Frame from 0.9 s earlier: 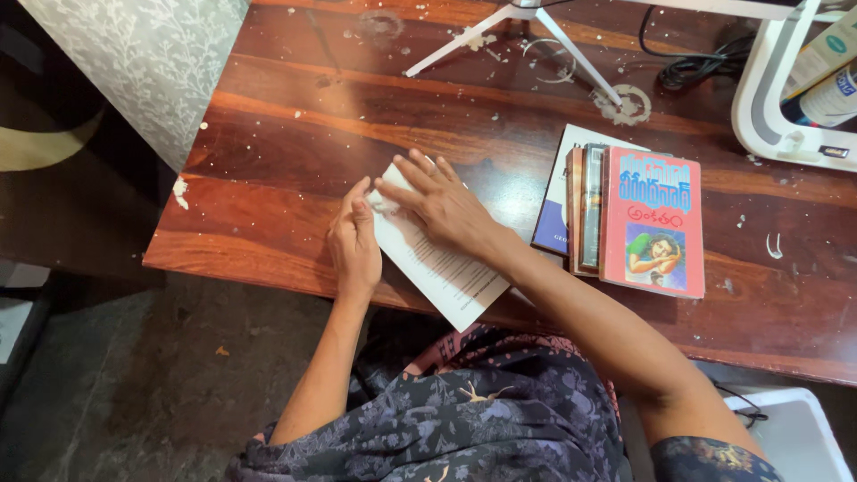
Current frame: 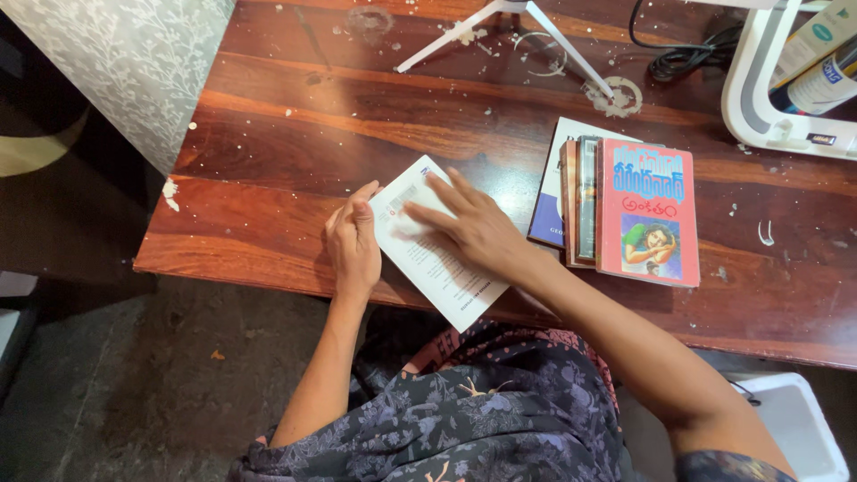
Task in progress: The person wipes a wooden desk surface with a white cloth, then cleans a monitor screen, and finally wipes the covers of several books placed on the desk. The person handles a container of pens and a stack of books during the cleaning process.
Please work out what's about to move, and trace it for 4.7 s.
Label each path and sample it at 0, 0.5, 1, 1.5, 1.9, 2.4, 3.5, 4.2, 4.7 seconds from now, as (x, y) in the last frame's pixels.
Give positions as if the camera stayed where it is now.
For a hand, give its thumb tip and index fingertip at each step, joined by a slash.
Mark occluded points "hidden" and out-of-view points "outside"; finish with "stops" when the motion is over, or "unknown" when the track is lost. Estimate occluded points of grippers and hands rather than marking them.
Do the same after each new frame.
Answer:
white cloth: (415, 221) (409, 197) (449, 290) (408, 255) (403, 262) (469, 252) (417, 195) (438, 201) (461, 301)
left hand: (361, 199)/(376, 185) (380, 206)/(385, 187) (378, 201)/(385, 189) (356, 201)/(375, 180) (357, 200)/(385, 186) (375, 200)/(387, 180) (386, 198)/(388, 182) (371, 199)/(380, 175) (369, 201)/(382, 174)
right hand: (427, 239)/(407, 204) (412, 229)/(400, 189) (453, 316)/(427, 283) (421, 276)/(396, 243) (419, 284)/(389, 254) (467, 266)/(454, 224) (420, 226)/(404, 186) (442, 219)/(427, 179) (472, 319)/(437, 286)

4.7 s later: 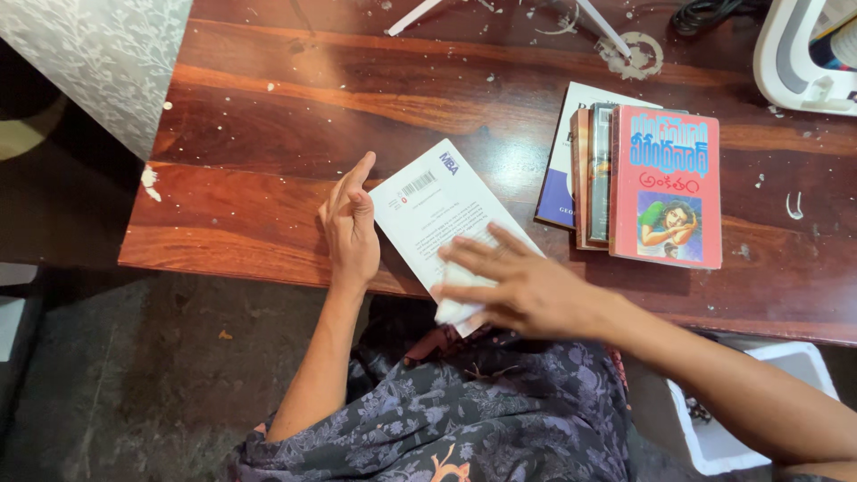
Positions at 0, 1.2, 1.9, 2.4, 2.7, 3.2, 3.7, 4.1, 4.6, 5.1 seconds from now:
white paperback book: (454, 233) (440, 227) (451, 225) (436, 212) (358, 136) (309, 28) outside outside stops
white cloth: (461, 293) (481, 265) (424, 152) (478, 135) (445, 157) (422, 175) (417, 173) (415, 174) (407, 177) (399, 180)
left hand: (356, 190)/(372, 158) (438, 248)/(391, 203) (459, 265)/(398, 197) (478, 296)/(476, 229) (411, 212)/(400, 149) (327, 99)/(347, 48) (307, 51)/(341, 6) (304, 52)/(340, 0) (463, 100)/(453, 35) (634, 212)/(656, 96)
right hand: (473, 312)/(435, 278) (477, 290)/(479, 242) (417, 180)/(422, 140) (470, 154)/(473, 122) (442, 173)/(441, 136) (424, 196)/(423, 155) (420, 195)/(419, 153) (420, 199)/(417, 156) (405, 204)/(403, 171) (405, 202)/(402, 165)

